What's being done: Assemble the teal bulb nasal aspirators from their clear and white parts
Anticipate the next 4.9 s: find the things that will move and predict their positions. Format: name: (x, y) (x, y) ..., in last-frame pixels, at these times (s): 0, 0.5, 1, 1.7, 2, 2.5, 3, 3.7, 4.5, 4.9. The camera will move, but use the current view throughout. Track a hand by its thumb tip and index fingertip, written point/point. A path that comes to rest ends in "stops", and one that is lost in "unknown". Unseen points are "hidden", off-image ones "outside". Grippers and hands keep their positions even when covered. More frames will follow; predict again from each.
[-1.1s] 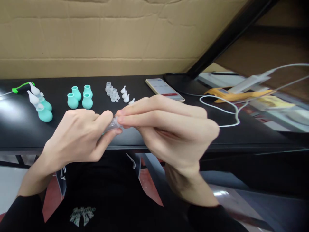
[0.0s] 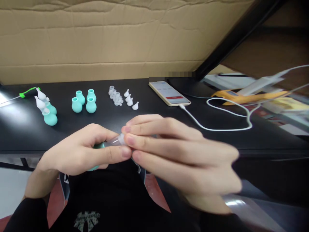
teal bulb with clear collar: (98, 150) (98, 146) (106, 143) (95, 133) (62, 114) (66, 113) (59, 106) (62, 107) (59, 110) (60, 111)
white nozzle tip: (122, 139) (117, 133) (129, 118) (117, 118) (50, 89) (58, 101) (50, 93) (52, 93) (50, 96) (50, 95)
left hand: (142, 160)/(105, 163) (124, 144)/(104, 155) (124, 114)/(121, 134) (106, 129)/(108, 131) (61, 106)/(50, 87) (63, 102)/(55, 99) (56, 93)/(50, 95) (56, 92)/(51, 91) (54, 95)/(49, 93) (57, 95)/(54, 89)
right hand: (123, 155)/(128, 167) (118, 129)/(119, 138) (123, 119)/(129, 115) (118, 119)/(121, 110) (113, 120)/(112, 110) (117, 117)/(115, 116) (115, 117)/(113, 118) (115, 118)/(113, 120) (115, 118)/(114, 121) (136, 101)/(130, 104)

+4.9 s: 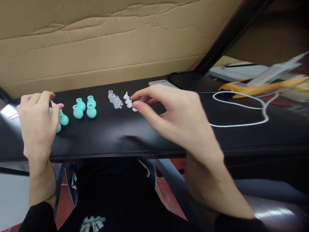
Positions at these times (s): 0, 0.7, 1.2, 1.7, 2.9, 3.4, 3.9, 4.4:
teal bulb: (91, 112) (94, 113) (99, 121) (106, 130) (106, 132) (106, 131) (105, 130) (106, 133)
white nozzle tip: (135, 108) (135, 109) (135, 104) (148, 96) (143, 100) hidden hidden hidden
clear plastic collar: hidden hidden hidden hidden hidden (118, 103) (120, 102) (105, 121)
left hand: (60, 105)/(57, 100) (87, 115)/(93, 112) (87, 117)/(94, 120) (96, 123)/(107, 126) (106, 127)/(105, 125) (106, 127)/(106, 123) (108, 127)/(101, 129) (110, 129)/(102, 127)
right hand: (132, 104)/(127, 108) (136, 114)/(133, 112) (137, 103)/(134, 106) (142, 102)/(149, 93) (135, 103)/(135, 105) (119, 100)/(120, 103) (119, 104)/(119, 108) (107, 118)/(105, 124)

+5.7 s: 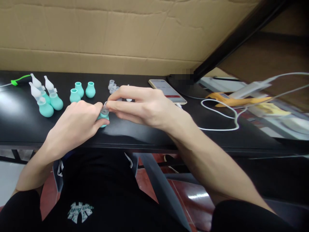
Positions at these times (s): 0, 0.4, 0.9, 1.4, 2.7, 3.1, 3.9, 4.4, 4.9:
teal bulb: (103, 121) (103, 122) (103, 122) (103, 121) (104, 118) (102, 117) (105, 117) (109, 117) (109, 117)
white nozzle tip: hidden hidden hidden hidden hidden hidden hidden (128, 105) (118, 109)
left hand: (102, 121)/(96, 116) (101, 120)/(96, 118) (101, 119)/(95, 120) (103, 118)/(95, 119) (101, 115)/(112, 101) (98, 112)/(107, 103) (117, 108)/(125, 104) (116, 104)/(119, 110) (113, 100)/(114, 114)
right hand: (114, 110)/(103, 111) (110, 111)/(104, 111) (110, 112)/(105, 112) (111, 109)/(105, 115) (120, 99)/(118, 101) (121, 98)/(117, 101) (119, 104)/(121, 102) (128, 106)/(122, 96) (114, 112)/(112, 99)

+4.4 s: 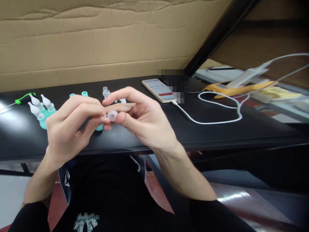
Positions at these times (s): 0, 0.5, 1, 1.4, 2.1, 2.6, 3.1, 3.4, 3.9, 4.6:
white nozzle tip: (113, 115) (106, 119) (108, 118) (108, 118) (111, 116) (109, 123) (109, 122) (108, 124) (110, 119) (107, 117)
left hand: (105, 114)/(106, 120) (101, 111)/(102, 124) (102, 114)/(95, 128) (103, 115)/(97, 130) (105, 117)/(106, 127) (109, 128)/(105, 131) (108, 127)/(107, 131) (112, 130)/(107, 132) (108, 122)/(112, 129) (105, 120)/(107, 123)
right hand: (111, 117)/(108, 107) (102, 121)/(100, 110) (99, 126)/(109, 112) (101, 126)/(108, 117) (108, 116)/(112, 114) (106, 126)/(110, 122) (105, 126)/(110, 120) (108, 129)/(112, 121) (109, 118)/(111, 117) (102, 119)/(112, 116)

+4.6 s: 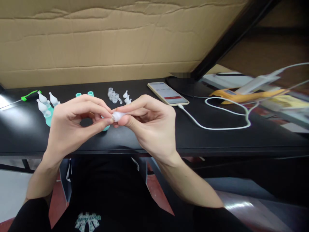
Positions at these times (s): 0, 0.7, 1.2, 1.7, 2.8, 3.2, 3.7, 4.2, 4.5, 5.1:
teal bulb: (106, 128) (106, 128) hidden hidden (105, 131) (104, 128) (102, 124) (101, 121) (92, 117) (90, 119)
white nozzle tip: (117, 117) (117, 118) (116, 125) (118, 126) (119, 122) (119, 121) hidden hidden hidden hidden
clear plastic collar: (108, 109) (108, 109) (108, 109) (108, 109) (112, 123) hidden hidden hidden hidden hidden
left hand: (114, 120)/(116, 122) (122, 124)/(117, 124) (125, 132)/(115, 126) (122, 128)/(113, 125) (121, 123)/(116, 128) (114, 120)/(113, 129) (107, 119)/(110, 133) (112, 117)/(117, 121) (108, 115)/(113, 121) (110, 119)/(109, 125)
right hand: (113, 118)/(121, 115) (112, 121)/(120, 118) (111, 128)/(118, 124) (111, 128)/(112, 127) (135, 118)/(119, 133) (137, 114)/(118, 128) (125, 116)/(116, 123) (123, 116)/(123, 127) (118, 113)/(114, 120) (118, 122)/(108, 125)

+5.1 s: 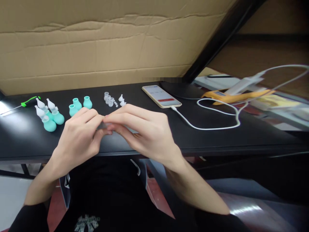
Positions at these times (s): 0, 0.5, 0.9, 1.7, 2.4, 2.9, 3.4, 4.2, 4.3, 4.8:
teal bulb: (87, 123) (86, 125) (85, 123) (85, 122) (72, 122) (70, 119) (65, 120) (65, 125) stops
white nozzle tip: hidden (101, 112) (100, 110) (99, 109) (69, 104) (62, 103) (57, 107) (57, 111) (57, 111) (55, 107)
clear plastic collar: hidden (93, 115) (92, 114) (91, 114) (73, 113) (66, 111) (61, 114) (61, 119) stops
left hand: (105, 123)/(105, 128) (100, 116)/(97, 116) (99, 115)/(96, 115) (98, 113)/(95, 115) (74, 112)/(70, 110) (62, 111)/(63, 98) (60, 112)/(59, 106) (61, 114)/(57, 113) (62, 114)/(57, 112) (61, 109)/(53, 109)
right hand: (112, 125)/(102, 129) (138, 83)/(149, 83) unknown

